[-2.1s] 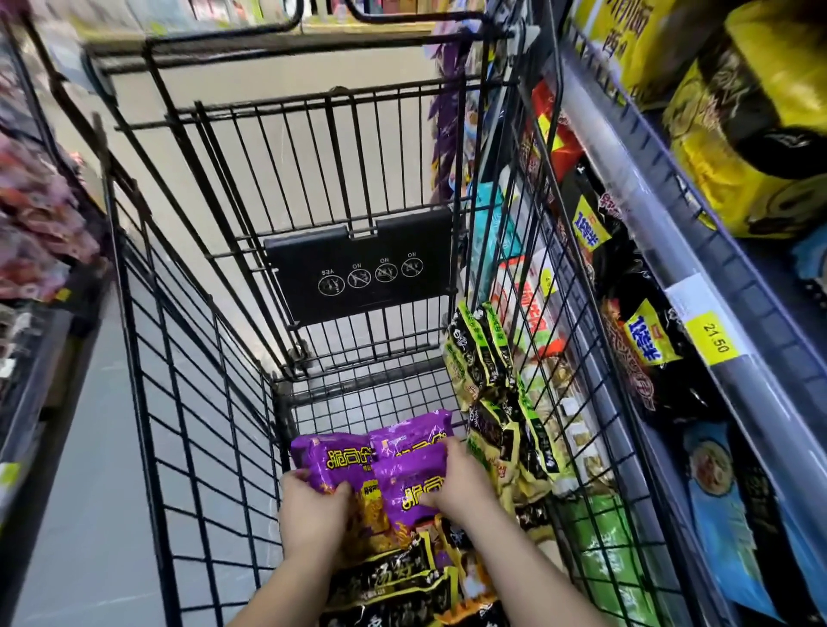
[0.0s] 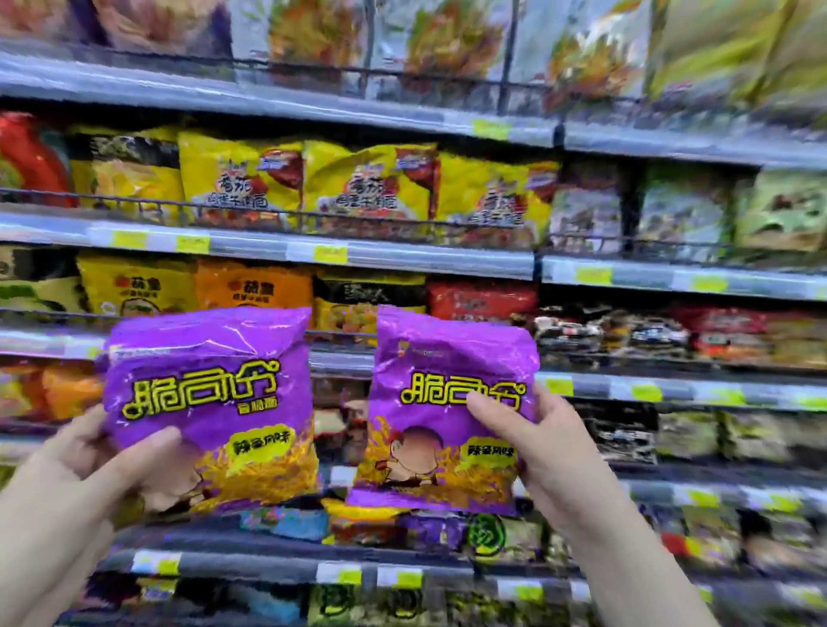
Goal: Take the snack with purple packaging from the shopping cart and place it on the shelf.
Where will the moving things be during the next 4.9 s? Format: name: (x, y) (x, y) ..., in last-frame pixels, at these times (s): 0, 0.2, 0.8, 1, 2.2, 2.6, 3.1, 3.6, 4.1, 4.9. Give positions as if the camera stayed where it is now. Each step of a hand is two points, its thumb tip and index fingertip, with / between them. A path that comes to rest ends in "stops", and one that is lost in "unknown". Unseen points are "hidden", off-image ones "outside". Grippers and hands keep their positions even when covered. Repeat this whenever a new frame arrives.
purple snack bag: (213, 408) (409, 400) outside outside outside outside outside outside outside outside
purple snack bag: (447, 411) (693, 435) outside outside hidden outside outside outside outside outside
left hand: (163, 432)/(160, 414) (381, 402)/(371, 410) outside outside outside outside outside outside outside outside
right hand: (471, 413)/(465, 384) (732, 444)/(711, 406) outside outside unknown

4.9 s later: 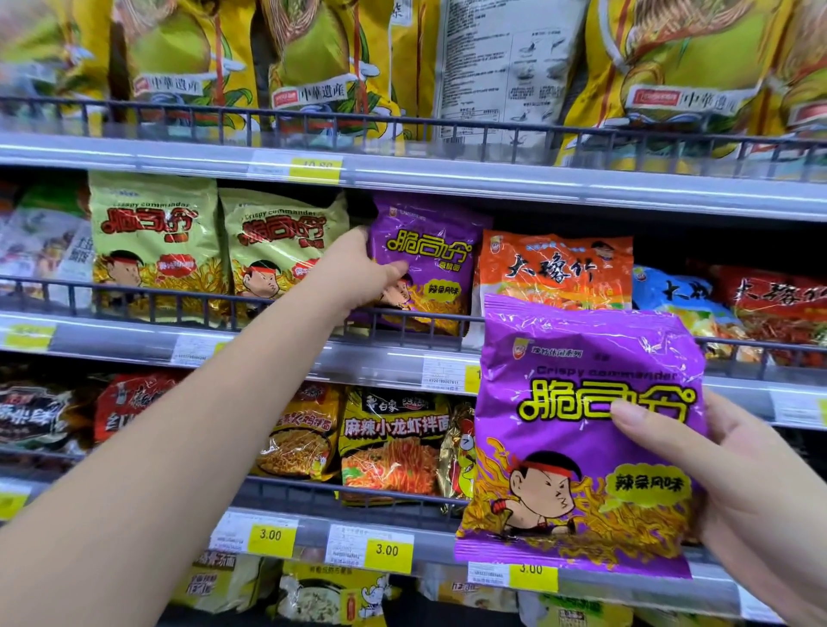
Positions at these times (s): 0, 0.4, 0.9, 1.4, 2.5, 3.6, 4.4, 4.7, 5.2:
purple snack bag: (584, 433) (576, 425) (566, 429) (555, 416) (530, 354) (414, 251) (422, 273) (423, 276) (425, 261)
left hand: (408, 264)/(393, 251) (409, 275)/(374, 265) (408, 287)/(375, 267) (415, 284)/(380, 273) (401, 289)/(375, 247) (387, 236)/(372, 229) (403, 281)/(368, 248) (401, 282)/(369, 253) (267, 304)/(251, 282)
right hand: (683, 503)/(577, 388) (666, 476)/(577, 381) (645, 484)/(569, 387) (605, 448)/(561, 375) (557, 341)/(541, 309) (455, 261)/(469, 256) (461, 280)/(478, 263) (451, 281)/(475, 258) (364, 325)/(380, 315)

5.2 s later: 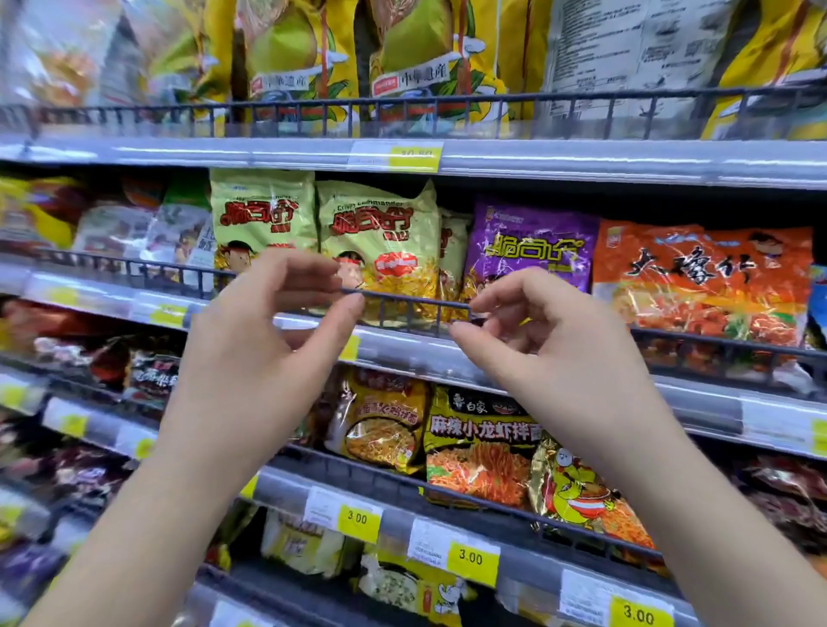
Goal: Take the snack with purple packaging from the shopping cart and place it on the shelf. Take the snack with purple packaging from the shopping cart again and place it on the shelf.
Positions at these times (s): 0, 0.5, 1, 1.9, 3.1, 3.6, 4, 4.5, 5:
right hand: (456, 327)/(474, 317) outside unknown

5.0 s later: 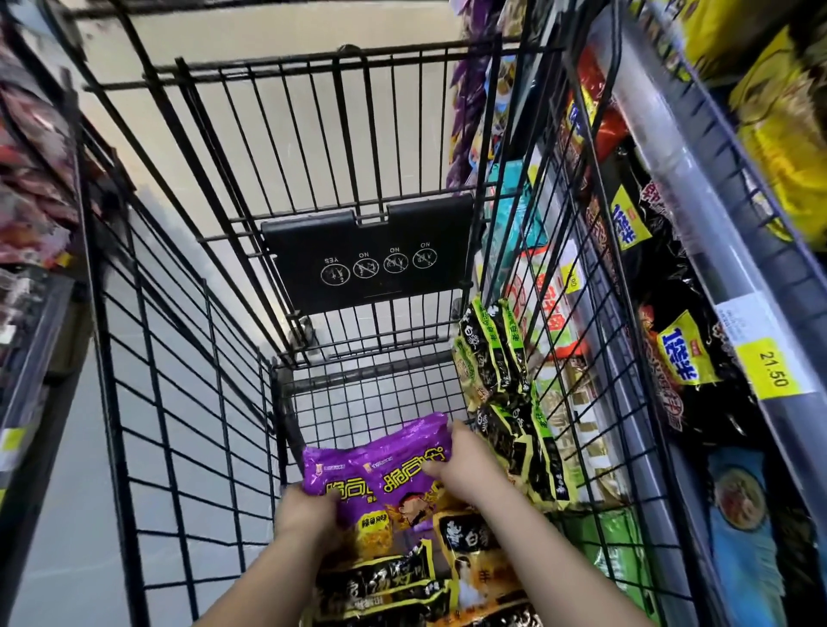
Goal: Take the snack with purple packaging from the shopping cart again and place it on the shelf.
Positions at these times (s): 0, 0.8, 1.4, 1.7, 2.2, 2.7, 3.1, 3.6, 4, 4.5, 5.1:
purple snack bag: (346, 499) (192, 187) hidden hidden hidden hidden hidden hidden hidden hidden hidden
purple snack bag: (408, 473) (615, 204) hidden hidden hidden hidden hidden hidden hidden hidden hidden
left hand: (336, 493)/(330, 498) (117, 150)/(148, 164) unknown

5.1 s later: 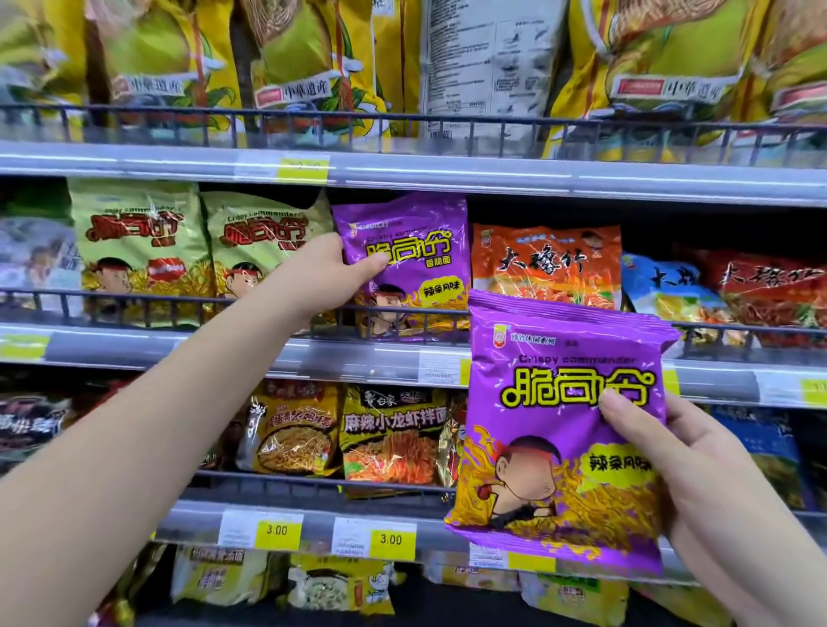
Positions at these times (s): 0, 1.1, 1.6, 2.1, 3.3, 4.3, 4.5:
purple snack bag: (407, 265) (377, 252) (387, 259) (371, 254) hidden hidden hidden
purple snack bag: (563, 429) (464, 289) (481, 301) (446, 277) (413, 260) (401, 262) (401, 262)
left hand: (390, 253)/(373, 271) (397, 274)/(370, 255) (411, 303)/(382, 264) (384, 286)/(368, 275) (389, 288)/(365, 274) (255, 305)/(244, 276) (69, 400)/(63, 350)
right hand: (638, 447)/(571, 387) (478, 250)/(477, 267) (498, 269)/(493, 277) (460, 247)/(461, 260) (427, 254)/(463, 249) (350, 321)/(362, 296) (237, 392)/(252, 349)

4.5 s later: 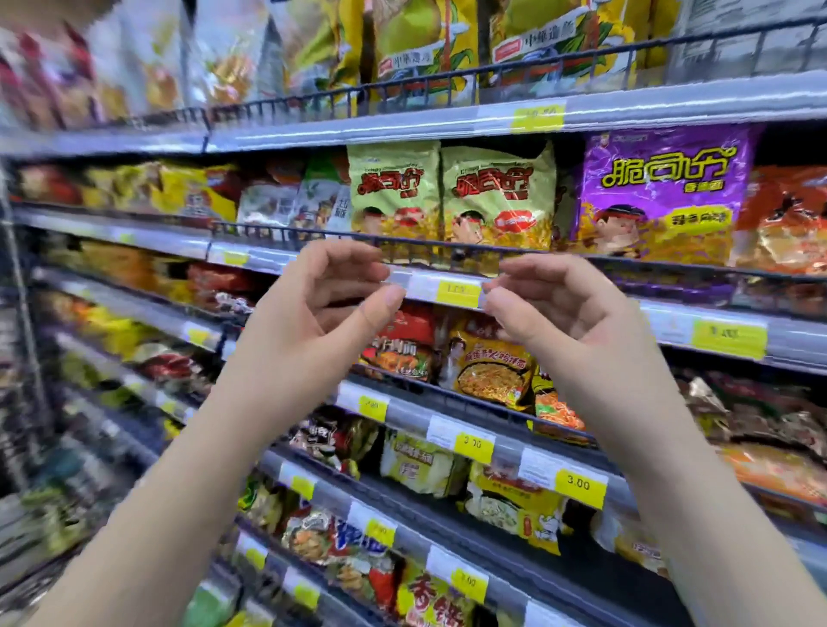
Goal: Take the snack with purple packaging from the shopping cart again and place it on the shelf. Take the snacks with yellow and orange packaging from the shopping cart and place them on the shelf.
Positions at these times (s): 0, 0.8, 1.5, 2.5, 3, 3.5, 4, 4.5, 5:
orange and black noodle packet: hidden (64, 603) (64, 603) (64, 603) (64, 603) (64, 603) (64, 603) (49, 616) (29, 595)
left hand: (392, 292)/(381, 260) outside outside outside outside outside outside outside outside
right hand: (500, 302)/(503, 273) outside outside outside outside outside outside/(23, 570) (42, 594)/(93, 566) (20, 576)/(70, 557)

